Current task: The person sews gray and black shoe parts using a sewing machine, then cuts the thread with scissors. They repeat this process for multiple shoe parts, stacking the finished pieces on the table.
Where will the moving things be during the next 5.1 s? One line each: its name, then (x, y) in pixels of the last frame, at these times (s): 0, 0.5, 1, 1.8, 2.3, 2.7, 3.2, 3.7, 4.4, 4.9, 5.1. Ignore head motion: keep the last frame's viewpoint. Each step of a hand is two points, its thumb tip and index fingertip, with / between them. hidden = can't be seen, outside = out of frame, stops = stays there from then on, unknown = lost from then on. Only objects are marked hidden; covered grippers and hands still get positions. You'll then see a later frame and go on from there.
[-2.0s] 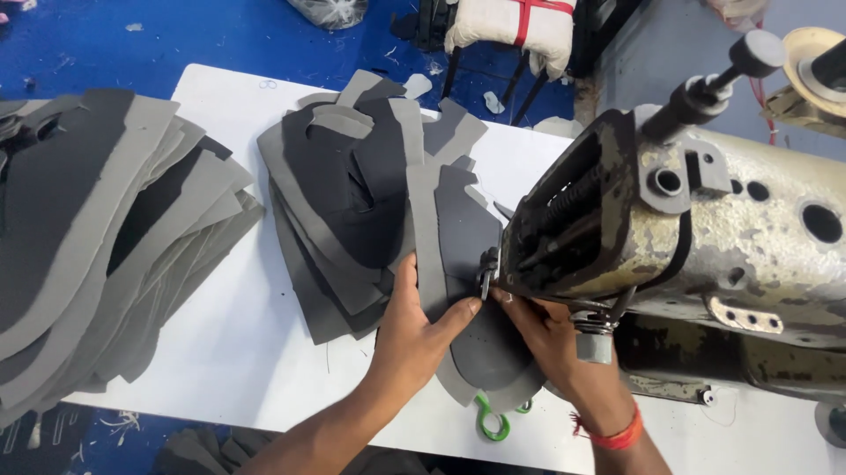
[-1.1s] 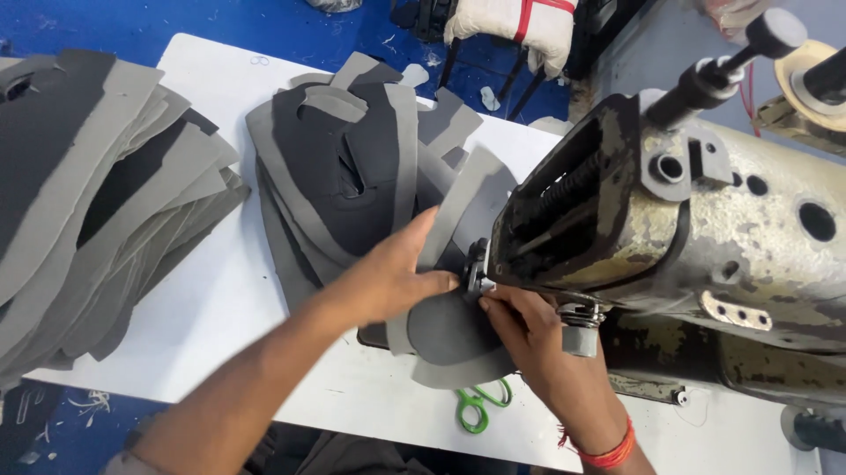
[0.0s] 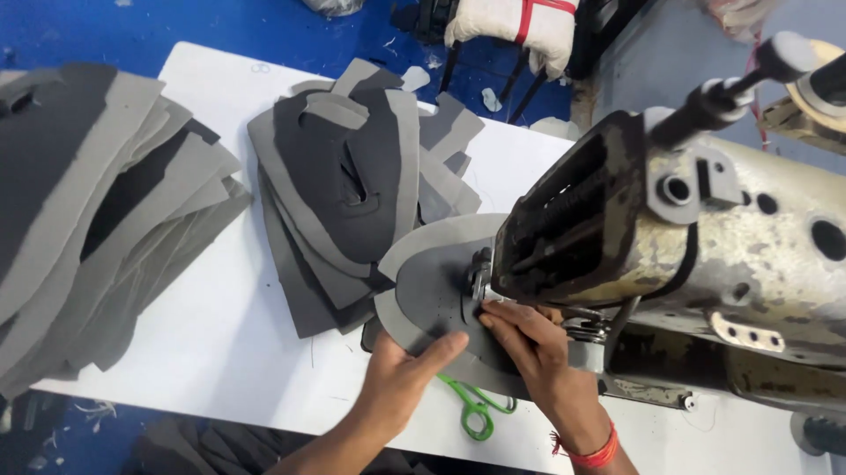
gray and black shoe upper: (465, 297) (470, 311) (480, 330) (461, 312) (458, 306) (473, 285) (462, 279) (469, 276) (470, 279) (428, 291) (450, 294)
left hand: (454, 333)/(453, 314) (465, 325)/(464, 312) (465, 305)/(459, 280) (473, 271)/(470, 244) (475, 264)/(478, 249) (465, 299)/(457, 275) (465, 290)/(469, 279) (472, 286)/(476, 279) (430, 238)/(432, 227) unknown
right hand: (491, 332)/(497, 303) (500, 336)/(493, 315) (496, 331)/(497, 307) (483, 332)/(495, 297) (482, 330)/(496, 294) (531, 327)/(546, 302) (478, 366)/(499, 305) (495, 368)/(502, 306) (496, 366)/(503, 307) (496, 355)/(513, 311) (481, 363)/(493, 319)

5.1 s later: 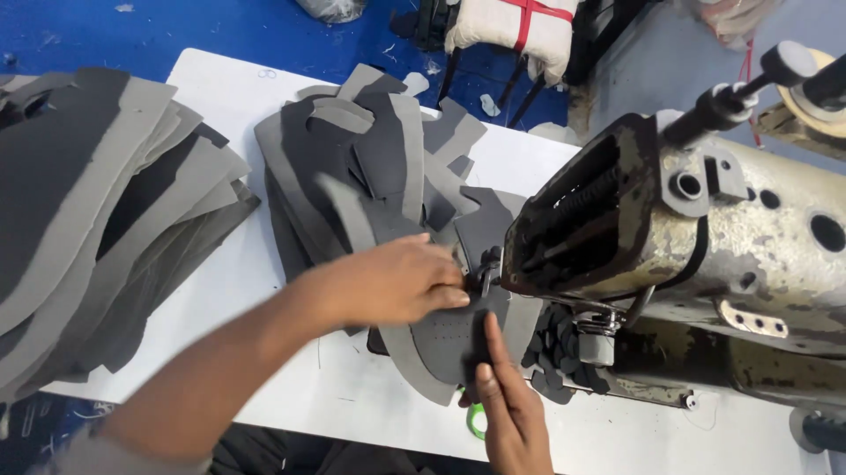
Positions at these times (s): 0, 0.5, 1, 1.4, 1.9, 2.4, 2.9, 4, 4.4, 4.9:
gray and black shoe upper: (449, 297) (440, 292) (440, 290) (442, 289) (451, 286) (445, 275) (437, 281) (457, 305) (469, 303) (471, 302)
left hand: (469, 304)/(456, 294) (459, 298)/(459, 290) (455, 295)/(456, 289) (463, 304)/(437, 305) (481, 309)/(455, 317) (483, 302)/(445, 308) (466, 306)/(443, 307) (474, 296)/(464, 307) (474, 298)/(480, 309) (473, 297)/(474, 306)
right hand: (482, 364)/(492, 320) (458, 364)/(500, 302) (462, 356)/(499, 300) (504, 336)/(510, 299) (537, 303)/(533, 297) (541, 291)/(542, 294) (483, 353)/(510, 309) (531, 297)/(526, 283) (535, 283)/(520, 259) (527, 277)/(519, 246)

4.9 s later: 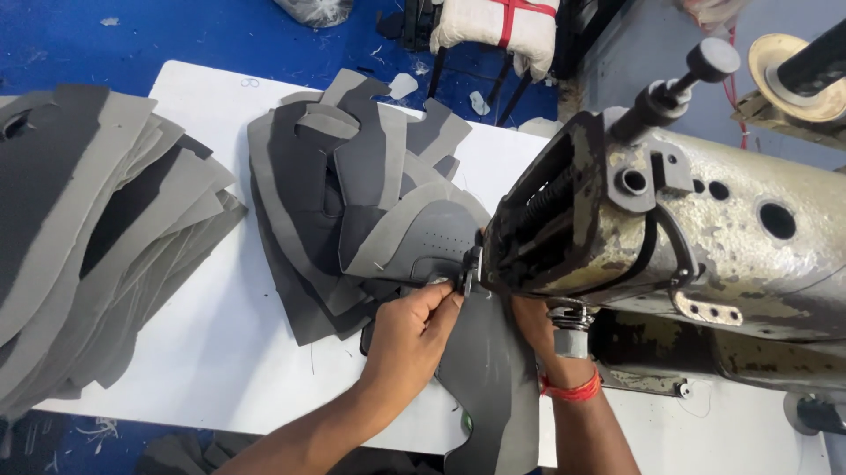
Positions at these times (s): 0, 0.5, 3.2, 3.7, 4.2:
gray and black shoe upper: (463, 303) (471, 305) (448, 289) (403, 262) (378, 308)
left hand: (461, 298)/(463, 306) (447, 257)/(441, 228) (499, 215)/(461, 199) (424, 206)/(410, 189) (376, 253)/(351, 237)

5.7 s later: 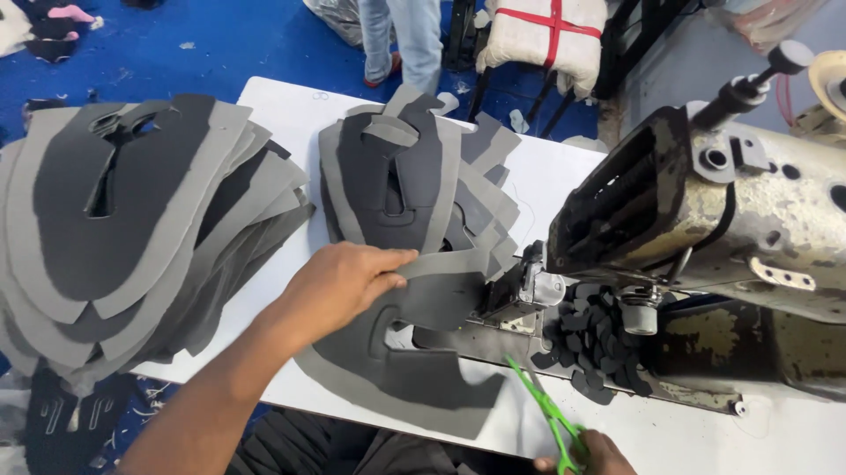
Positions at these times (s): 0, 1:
gray and black shoe upper: (390, 336) (443, 217)
green scissors: (555, 418) (511, 395)
left hand: (404, 282)/(416, 254) (444, 178)/(464, 130)
right hand: (542, 460)/(576, 449) (530, 427)/(531, 396)

